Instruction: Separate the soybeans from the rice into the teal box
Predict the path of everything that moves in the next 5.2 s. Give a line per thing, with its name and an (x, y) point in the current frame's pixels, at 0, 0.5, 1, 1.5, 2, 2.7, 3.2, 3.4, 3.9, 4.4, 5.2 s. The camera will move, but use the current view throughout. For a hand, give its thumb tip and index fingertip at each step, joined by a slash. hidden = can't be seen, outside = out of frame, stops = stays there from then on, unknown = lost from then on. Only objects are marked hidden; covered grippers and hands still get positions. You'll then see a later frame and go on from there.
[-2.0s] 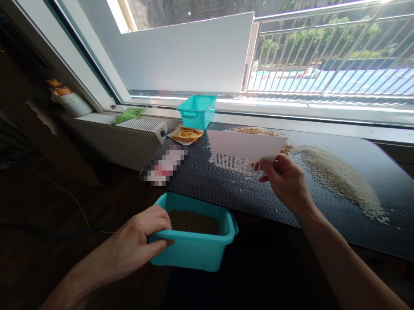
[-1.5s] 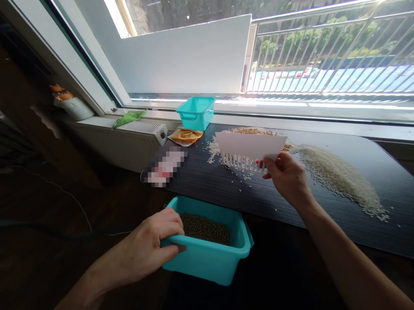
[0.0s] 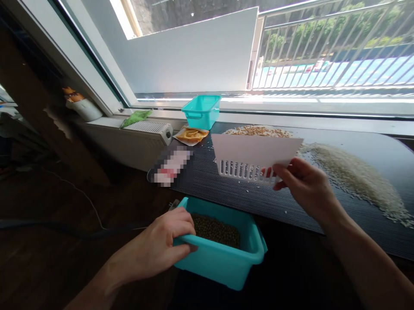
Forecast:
teal plastic box with green beans: (219, 243) (222, 243) (218, 240) (223, 243) (222, 247) (230, 245) stops
white slotted plastic scraper: (254, 158) (258, 146) (241, 157) (235, 176) (287, 146) (279, 149) (274, 152) (271, 155) (263, 189) (252, 158) (273, 149)
left hand: (190, 242)/(189, 251) (192, 241)/(192, 252) (190, 239)/(189, 249) (193, 240)/(192, 252) (192, 245)/(198, 252) (199, 242)/(204, 250) (201, 240)/(205, 248) (202, 240)/(205, 249) (203, 241)/(204, 250) (200, 240)/(202, 249) (203, 240)/(205, 248)
right hand: (271, 164)/(271, 167) (272, 152)/(274, 154) (258, 161)/(258, 162) (258, 185)/(257, 187) (303, 153)/(302, 154) (294, 154)/(295, 155) (291, 158)/(291, 158) (290, 161)/(288, 162) (291, 188)/(288, 190) (269, 162)/(269, 165) (288, 155)/(288, 158)

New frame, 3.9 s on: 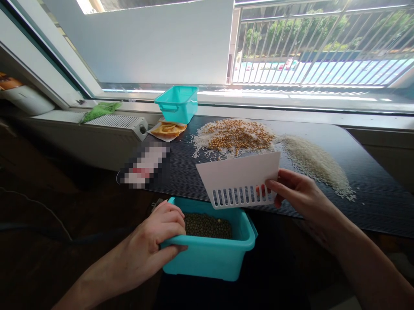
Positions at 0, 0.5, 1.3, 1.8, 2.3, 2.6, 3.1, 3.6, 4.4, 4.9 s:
teal plastic box with green beans: (208, 239) (207, 239) (209, 238) (209, 238) (208, 239) (223, 248) (226, 248) (229, 250) (227, 249) (222, 246)
white slotted plastic scraper: (240, 180) (229, 150) (248, 141) (240, 145) (220, 175) (275, 138) (262, 143) (263, 154) (262, 173) (237, 178)
left hand: (181, 240)/(182, 250) (178, 240)/(180, 249) (181, 240)/(184, 247) (180, 238)/(183, 248) (181, 240)/(181, 250) (193, 243)/(192, 252) (194, 244)/(198, 253) (198, 245)/(200, 253) (199, 243)/(199, 252) (191, 243)/(196, 252)
right hand: (263, 177)/(261, 179) (244, 154)/(245, 157) (261, 146)/(262, 148) (256, 150)/(256, 151) (244, 174)/(242, 174) (287, 144)/(287, 147) (278, 147)/(276, 150) (281, 157)/(279, 160) (285, 178)/(281, 179) (262, 177)/(259, 178)

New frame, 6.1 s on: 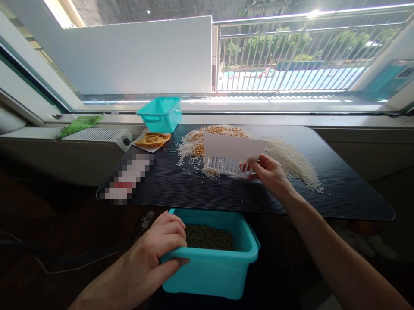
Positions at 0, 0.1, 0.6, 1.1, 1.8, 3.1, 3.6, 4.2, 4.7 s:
teal plastic box with green beans: (210, 252) (209, 253) (210, 252) (210, 252) (209, 251) (200, 249) (192, 246) (197, 250) (211, 255)
white slotted plastic scraper: (232, 155) (233, 155) (239, 156) (242, 159) (238, 157) (231, 169) (215, 175) (216, 178) (267, 145)
left hand: (179, 253)/(181, 261) (180, 253)/(182, 261) (179, 253)/(181, 262) (181, 253)/(182, 261) (179, 253)/(182, 261) (171, 251)/(175, 259) (165, 251)/(167, 260) (168, 253)/(169, 263) (181, 255)/(183, 264)
right hand: (246, 158)/(246, 160) (248, 159)/(247, 160) (254, 161)/(253, 163) (257, 164)/(256, 165) (250, 160)/(251, 162) (250, 172)/(249, 173) (232, 179)/(233, 181) (235, 181)/(234, 181) (276, 153)/(276, 156)

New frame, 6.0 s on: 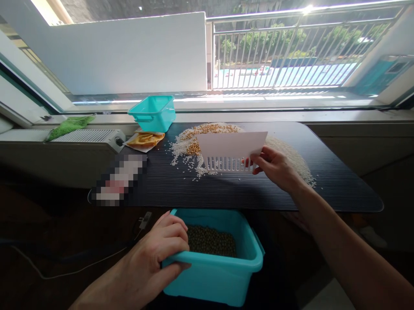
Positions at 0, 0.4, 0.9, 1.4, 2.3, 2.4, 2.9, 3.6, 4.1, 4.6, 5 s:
teal plastic box with green beans: (212, 256) (211, 255) (207, 253) (197, 247) (197, 248) (198, 248) (198, 247) (199, 248) (200, 250) (193, 245) (181, 242)
white slotted plastic scraper: (231, 152) (228, 154) (222, 170) (215, 174) (214, 156) (228, 149) (222, 141) (218, 153) (228, 158) (223, 162) (209, 170)
left hand: (182, 256)/(186, 264) (180, 256)/(184, 265) (179, 253)/(181, 262) (167, 250)/(172, 257) (167, 250)/(170, 259) (167, 252)/(170, 260) (170, 252)/(171, 259) (170, 250)/(172, 260) (173, 249)/(174, 259) (162, 248)/(169, 255) (148, 248)/(157, 255)
right hand: (248, 154)/(247, 156) (246, 155)/(245, 158) (241, 170)/(241, 170) (235, 177)/(233, 176) (227, 160)/(230, 162) (235, 155)/(237, 158) (229, 144)/(233, 147) (231, 156)/(232, 159) (241, 164)/(243, 167) (237, 167)/(239, 169) (224, 175)/(226, 177)

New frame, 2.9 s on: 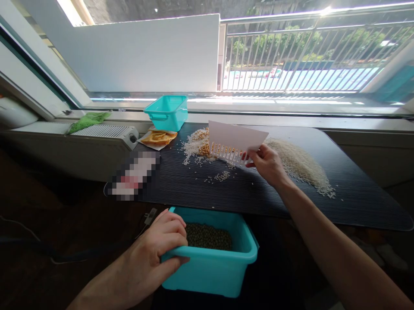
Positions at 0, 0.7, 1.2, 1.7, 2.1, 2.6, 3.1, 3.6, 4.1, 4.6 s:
teal plastic box with green beans: (209, 251) (210, 251) (211, 253) (204, 248) (192, 244) (180, 243) (199, 248) stops
white slotted plastic scraper: (235, 144) (232, 155) (242, 162) (237, 165) (222, 172) (185, 178) (242, 160) (228, 171) (235, 149) (229, 147)
left hand: (181, 252)/(183, 259) (181, 251)/(183, 260) (185, 250)/(186, 260) (174, 247)/(181, 256) (160, 246)/(169, 255) (150, 247)/(157, 255) (169, 248)/(174, 258) (173, 248)/(177, 257) (176, 247)/(177, 256) (174, 245)/(177, 254)
right hand: (243, 147)/(247, 150) (246, 160)/(246, 163) (257, 168)/(257, 172) (252, 171)/(253, 173) (239, 179)/(240, 181) (205, 179)/(206, 180) (255, 166)/(256, 170) (245, 178)/(245, 180) (247, 159)/(247, 160) (241, 154)/(240, 155)

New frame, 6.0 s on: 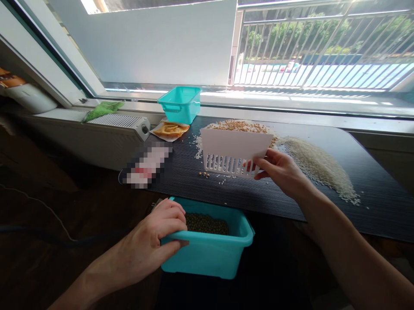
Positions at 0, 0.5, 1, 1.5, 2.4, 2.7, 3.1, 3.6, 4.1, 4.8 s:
teal plastic box with green beans: (206, 238) (203, 235) (202, 235) (197, 233) (211, 242) (211, 242) (208, 238) (204, 234) (188, 229) (167, 220)
white slotted plastic scraper: (234, 152) (231, 155) (226, 164) (211, 170) (259, 144) (250, 143) (241, 145) (240, 151) (214, 154) (177, 163)
left hand: (180, 235)/(184, 244) (176, 234)/(182, 242) (176, 232)/(182, 240) (169, 233)/(176, 241) (183, 239)/(187, 249) (182, 238)/(188, 247) (180, 235)/(187, 244) (177, 232)/(184, 241) (162, 229)/(170, 235) (144, 220)/(151, 226)
right hand: (250, 157)/(248, 159) (246, 161)/(245, 163) (243, 169)/(242, 170) (231, 176)/(230, 176) (269, 152)/(268, 154) (260, 152)/(260, 153) (253, 151)/(253, 154) (252, 157)/(251, 159) (228, 159)/(228, 161) (198, 166)/(196, 166)

